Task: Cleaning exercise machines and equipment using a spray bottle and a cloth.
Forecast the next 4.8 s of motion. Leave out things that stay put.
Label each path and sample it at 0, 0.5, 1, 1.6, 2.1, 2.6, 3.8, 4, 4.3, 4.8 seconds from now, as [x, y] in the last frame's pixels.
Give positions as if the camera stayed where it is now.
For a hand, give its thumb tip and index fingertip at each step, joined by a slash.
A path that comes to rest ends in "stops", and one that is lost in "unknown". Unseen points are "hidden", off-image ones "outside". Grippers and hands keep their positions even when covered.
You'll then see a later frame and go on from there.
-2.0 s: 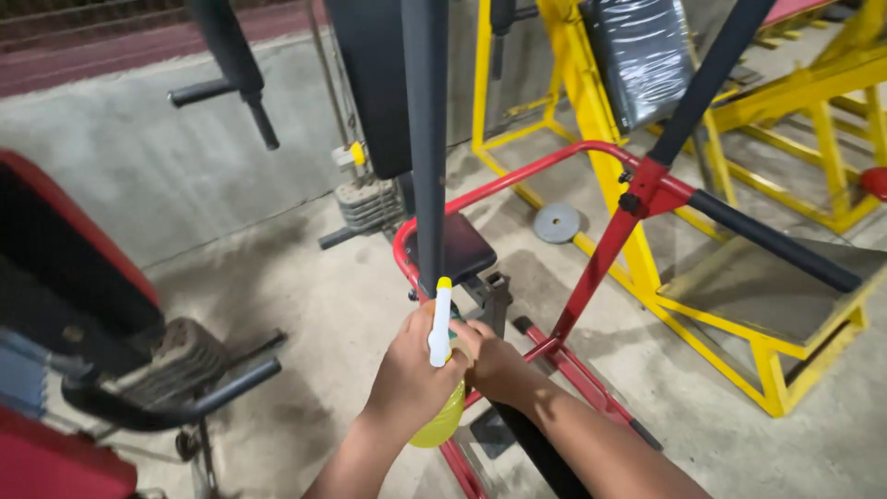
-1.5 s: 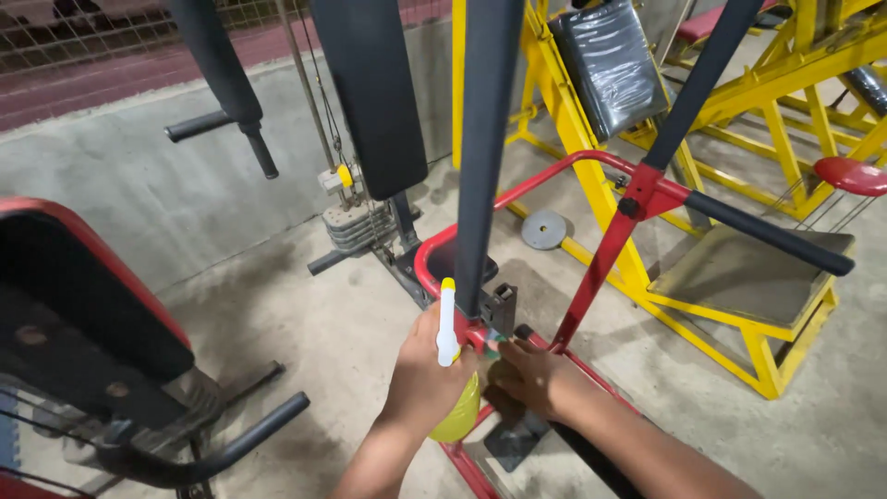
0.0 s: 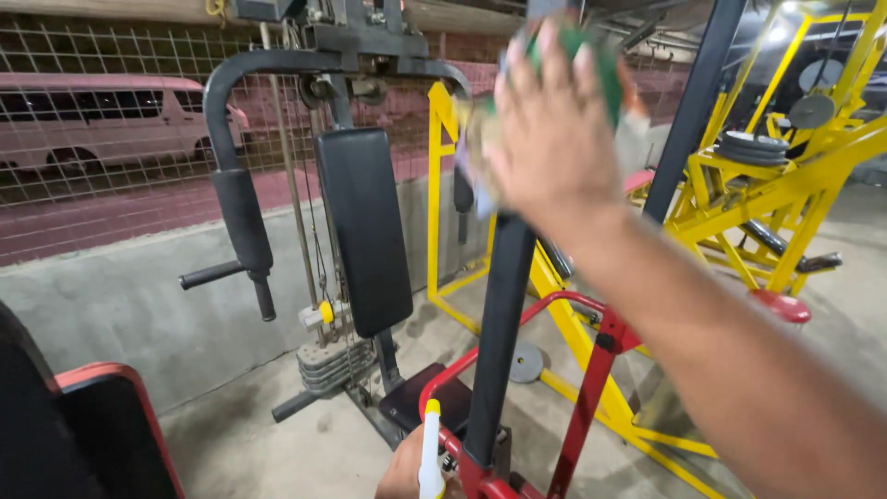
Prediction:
yellow spray bottle with white nozzle: [431, 474] [470, 441] [510, 335] [473, 355] [445, 380] [426, 396] outside outside outside outside
green multicolored cloth: [554, 111] [518, 381] [537, 391] [519, 199] outside [504, 335] [489, 361] [484, 400] [497, 422] [497, 296]
left hand: [447, 454]/[433, 400] [484, 423]/[480, 351] [534, 293]/[514, 237] [493, 344]/[479, 273] unknown
right hand: [486, 145]/[505, 69] [511, 444]/[496, 429] [527, 444]/[497, 419] [497, 262]/[484, 222] [502, 32]/outside [473, 380]/[466, 341] [477, 367]/[506, 342] [474, 410]/[498, 383] [491, 439]/[514, 409] [471, 345]/[483, 294]

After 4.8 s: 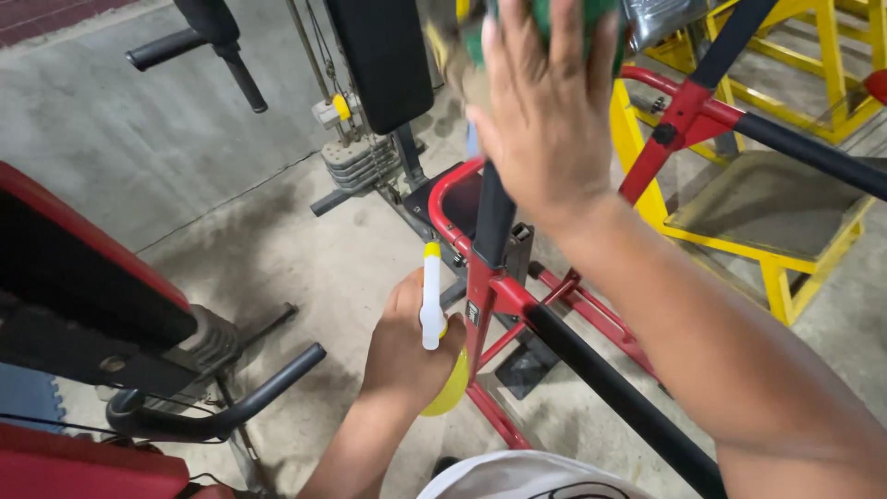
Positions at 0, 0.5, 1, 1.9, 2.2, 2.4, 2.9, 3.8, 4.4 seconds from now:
yellow spray bottle with white nozzle: [439, 352] [438, 355] [485, 353] [484, 363] [477, 374] [473, 386] [464, 400] [555, 474] outside
green multicolored cloth: [520, 42] [483, 276] [537, 340] [578, 341] [563, 345] [598, 383] [578, 349] [682, 463] [625, 402]
left hand: [452, 320]/[432, 267] [453, 323]/[433, 274] [511, 331]/[506, 284] [517, 349]/[517, 298] [507, 361]/[510, 307] [504, 370]/[506, 318] [489, 387]/[500, 336] [588, 456]/[581, 390] [600, 484]/[575, 415]
right hand: [478, 123]/[496, 37] [462, 305]/[463, 288] [537, 355]/[539, 315] [528, 334]/[553, 295] [547, 358]/[575, 324] [587, 393]/[616, 358] [528, 356]/[560, 307] [684, 444]/[654, 429] [634, 435]/[641, 387]

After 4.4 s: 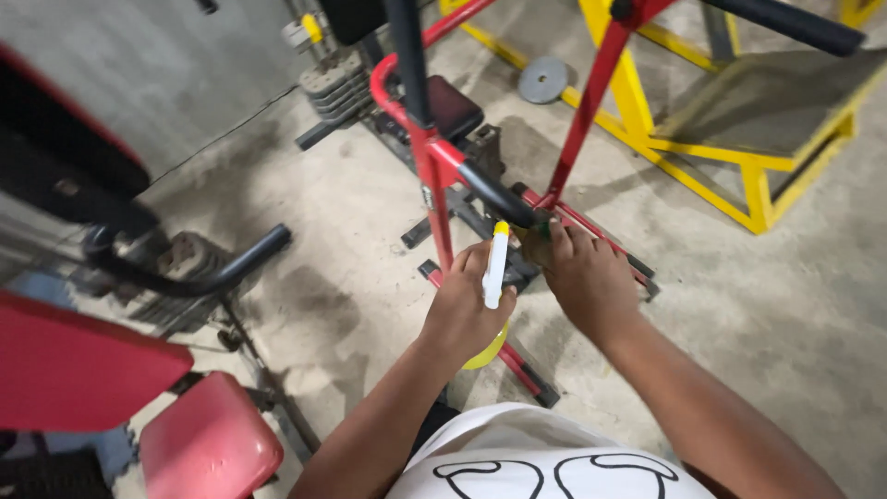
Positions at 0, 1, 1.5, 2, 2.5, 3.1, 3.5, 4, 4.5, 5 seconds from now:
yellow spray bottle with white nozzle: [488, 313] [347, 257] [266, 248] [273, 236] [280, 222] [126, 297] [93, 324] [103, 310] [56, 289] [5, 265]
green multicolored cloth: [545, 238] [479, 179] [364, 195] [397, 124] [405, 117] outside outside outside outside [58, 152]
left hand: [510, 293]/[492, 241] [356, 232]/[337, 190] [277, 220]/[254, 181] [287, 211]/[262, 175] [287, 196]/[263, 167] [125, 257]/[76, 231] [96, 284]/[18, 254] [102, 284]/[20, 251] [52, 264]/outside [7, 227]/outside
right hand: [552, 266]/[559, 224] [462, 178]/[458, 150] [384, 204]/[375, 171] [380, 135]/[366, 98] [392, 124]/[385, 88] outside outside outside unknown

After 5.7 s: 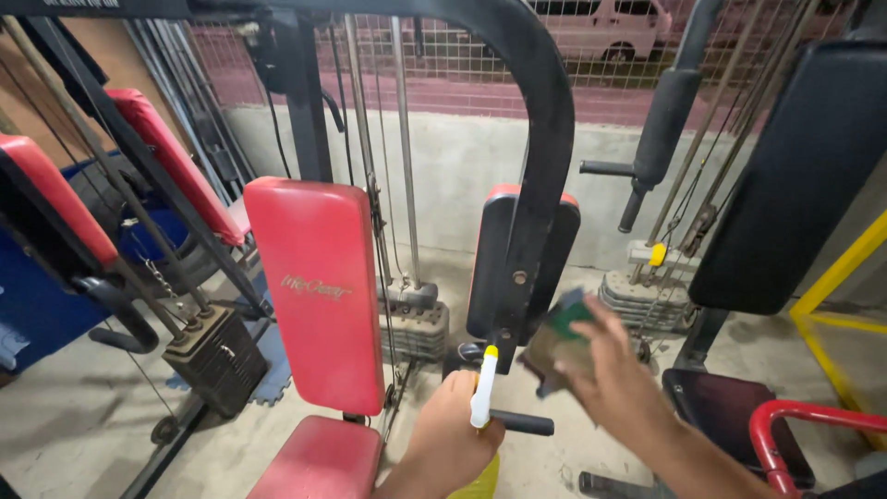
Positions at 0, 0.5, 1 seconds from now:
yellow spray bottle with white nozzle: [480, 435] [466, 435] [460, 441]
green multicolored cloth: [565, 340] [527, 246] [520, 360]
left hand: [491, 422]/[483, 393] [481, 411]/[473, 374] [475, 415]/[471, 369]
right hand: [558, 372]/[571, 322] [508, 284]/[511, 242] [507, 392]/[480, 367]

